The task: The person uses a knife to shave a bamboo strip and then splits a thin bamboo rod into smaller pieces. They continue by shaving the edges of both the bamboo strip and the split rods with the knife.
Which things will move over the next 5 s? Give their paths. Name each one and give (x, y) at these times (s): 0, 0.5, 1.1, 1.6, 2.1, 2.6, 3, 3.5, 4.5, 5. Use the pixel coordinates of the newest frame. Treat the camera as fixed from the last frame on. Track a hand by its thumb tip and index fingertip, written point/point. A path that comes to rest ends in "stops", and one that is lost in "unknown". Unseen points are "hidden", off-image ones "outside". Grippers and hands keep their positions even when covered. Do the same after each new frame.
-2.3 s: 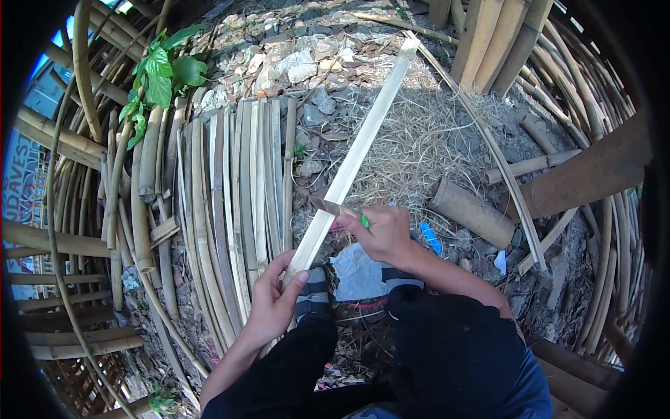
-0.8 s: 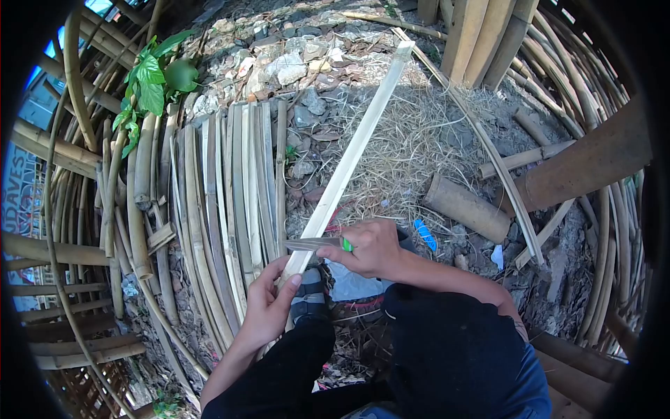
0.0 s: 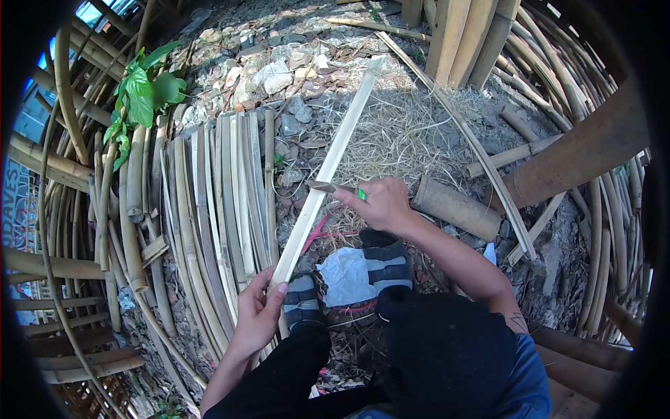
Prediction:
long pale bamboo strip: (317, 195) (316, 195) (328, 198) (332, 196) (333, 194) (339, 191) (321, 186) (317, 180) (322, 183) (318, 193)
knife with green handle: (339, 190) (356, 162) (394, 105) (401, 98) (395, 107) (447, 75) (353, 182) (302, 253) (333, 199) (354, 156)
left hand: (286, 285)/(286, 269) (283, 285)/(282, 270) (291, 291)/(290, 276) (293, 290)/(293, 276) (288, 290)/(297, 283) (286, 295)/(296, 288) (277, 282)/(290, 275) (284, 276)/(291, 263) (287, 280)/(290, 265) (288, 284)/(290, 269)
right hand: (336, 198)/(371, 205) (351, 169)/(382, 183) (393, 105)/(415, 132) (397, 102)/(424, 117) (392, 112)/(418, 124) (443, 77)/(458, 97) (358, 190)/(375, 198) (305, 256)/(336, 249) (332, 208)/(361, 211) (353, 164)/(378, 176)

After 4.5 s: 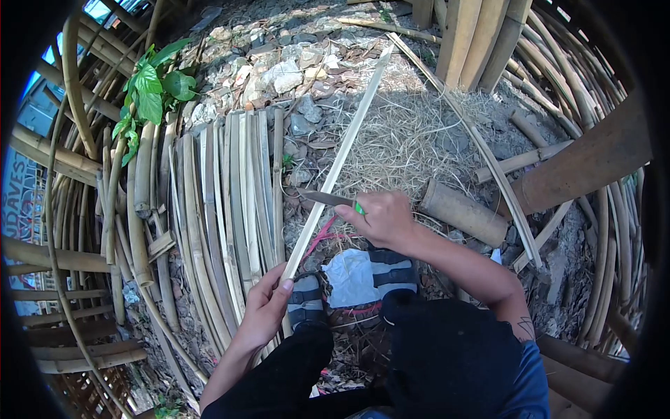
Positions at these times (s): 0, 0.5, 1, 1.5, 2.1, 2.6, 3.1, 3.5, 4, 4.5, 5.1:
long pale bamboo strip: (329, 185) (325, 195) (335, 188) (341, 189) (336, 188) (332, 186) (342, 188) (343, 187) (314, 175) (222, 234) (142, 296)
knife with green handle: (339, 201) (362, 158) (363, 168) (405, 104) (415, 85) (446, 94) (413, 81) (428, 76) (402, 116) (430, 213) (520, 220)
left hand: (291, 281)/(295, 266) (292, 285)/(295, 270) (292, 287)/(303, 277) (296, 290)/(307, 279) unknown
right hand: (338, 210)/(367, 214) (361, 166)/(385, 179) (365, 172)/(390, 184) (407, 110)/(422, 131) (414, 92)/(433, 110) (438, 90)/(448, 113) (400, 112)/(424, 121) (418, 94)/(438, 108) (404, 123)/(424, 135) (430, 230)/(429, 256) (460, 282)/(450, 303)

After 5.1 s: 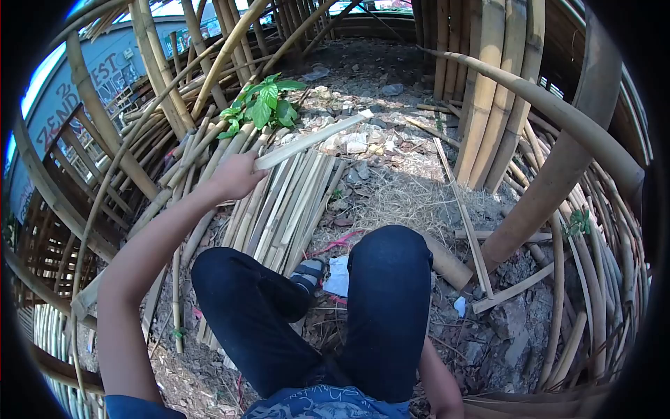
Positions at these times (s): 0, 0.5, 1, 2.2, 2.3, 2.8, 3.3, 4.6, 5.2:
long pale bamboo strip: (285, 152) (299, 148) (336, 151) (367, 110) (366, 107) (352, 104) (367, 117) (336, 112) (345, 119)
knife with green handle: (454, 217) (501, 216) (379, 197) (335, 150) (331, 152) (341, 141) (335, 150) (419, 109) (335, 141)
left hand: (265, 172)/(254, 162) (278, 168)/(268, 155) (304, 174)/(296, 165) (326, 148)/(328, 146) (324, 148)/(328, 144) (316, 142)/(320, 142) (320, 158)/(324, 155) (303, 147)/(306, 152) (321, 159)/(313, 157)
right hand: (422, 286)/(411, 303) (497, 227)/(487, 251) (383, 205)/(404, 210) (335, 150)/(353, 170) (328, 153)/(348, 168) (336, 142)/(362, 152) (342, 150)/(361, 167) (412, 115)/(422, 140) (333, 151)/(340, 159)

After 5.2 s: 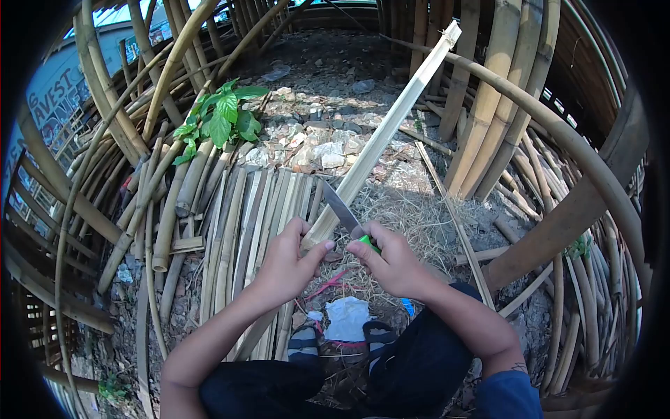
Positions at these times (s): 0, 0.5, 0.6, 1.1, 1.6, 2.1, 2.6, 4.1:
long pale bamboo strip: (356, 178) (380, 189) (380, 188) (385, 188) (372, 190) (381, 194) (377, 201) (369, 195)
knife with green handle: (349, 220) (334, 239) (349, 219) (339, 231) (408, 175) (337, 241) (348, 235) (410, 179)
left hand: (328, 245)/(314, 238) (342, 252)/(333, 247) (342, 256)/(331, 249) (341, 253)/(328, 242) (329, 260)/(313, 256) (327, 257)/(319, 249) (322, 259)/(309, 256) (312, 253)/(301, 253)
right hand: (350, 242)/(356, 245) (344, 242)/(347, 261) (355, 229)/(359, 253) (350, 236)/(357, 259) (406, 184)/(408, 215) (348, 247)/(355, 269) (357, 239)/(366, 264) (408, 188)/(410, 217)

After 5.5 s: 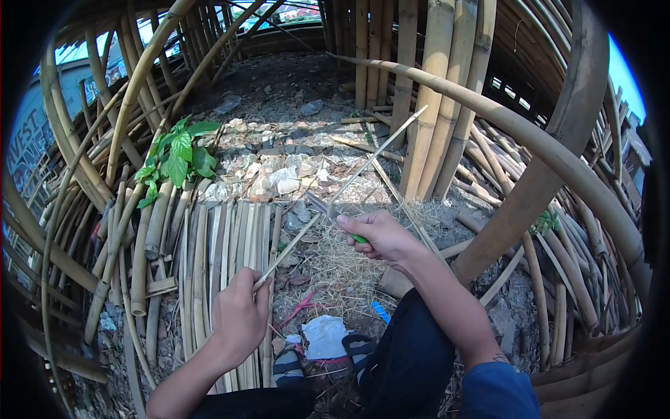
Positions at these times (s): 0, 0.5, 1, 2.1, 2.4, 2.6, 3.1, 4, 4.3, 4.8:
long pale bamboo strip: (312, 222) (304, 235) (316, 215) (306, 212) (304, 217) (303, 224) (315, 233) (316, 256) (320, 270) (316, 262)
knife with green handle: (335, 217) (378, 188) (297, 253) (315, 217) (317, 217) (346, 189) (364, 186) (397, 184) (417, 186) (386, 191)
left hand: (267, 283)/(257, 283) (260, 288)/(251, 289) (281, 275)/(277, 286) (269, 274)/(261, 292) (271, 275)/(261, 292) (268, 284)/(259, 301) (267, 306)/(259, 319) (257, 335)/(248, 348) stops
right hand: (336, 217)/(349, 244) (378, 188)/(384, 212) (302, 257)/(328, 265) (316, 227)/(342, 234) (320, 225)/(345, 231) (341, 203)/(359, 218) (367, 193)/(381, 215) (397, 191)/(415, 202) (416, 190)/(428, 205) (380, 207)/(395, 214)

